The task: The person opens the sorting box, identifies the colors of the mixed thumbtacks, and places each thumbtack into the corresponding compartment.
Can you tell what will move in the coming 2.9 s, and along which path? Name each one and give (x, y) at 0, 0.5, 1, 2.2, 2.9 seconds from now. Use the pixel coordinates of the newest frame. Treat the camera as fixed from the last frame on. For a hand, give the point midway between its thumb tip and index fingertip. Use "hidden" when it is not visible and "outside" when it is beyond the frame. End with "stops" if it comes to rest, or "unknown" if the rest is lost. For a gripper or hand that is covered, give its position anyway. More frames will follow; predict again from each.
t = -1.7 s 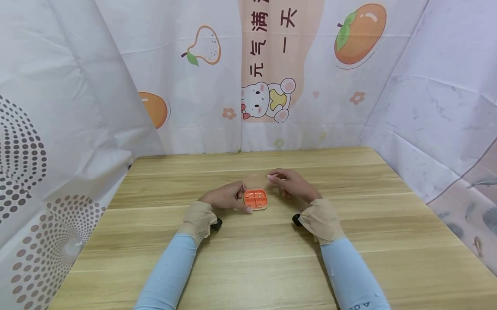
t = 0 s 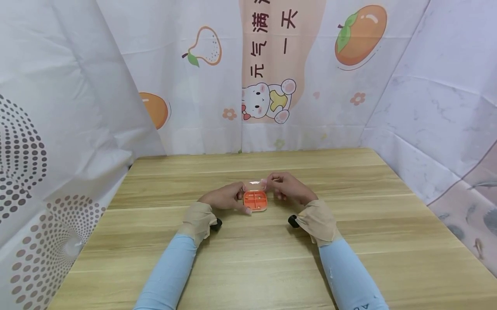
right hand: (269, 185) (268, 189) (268, 192) (267, 198) (266, 201)

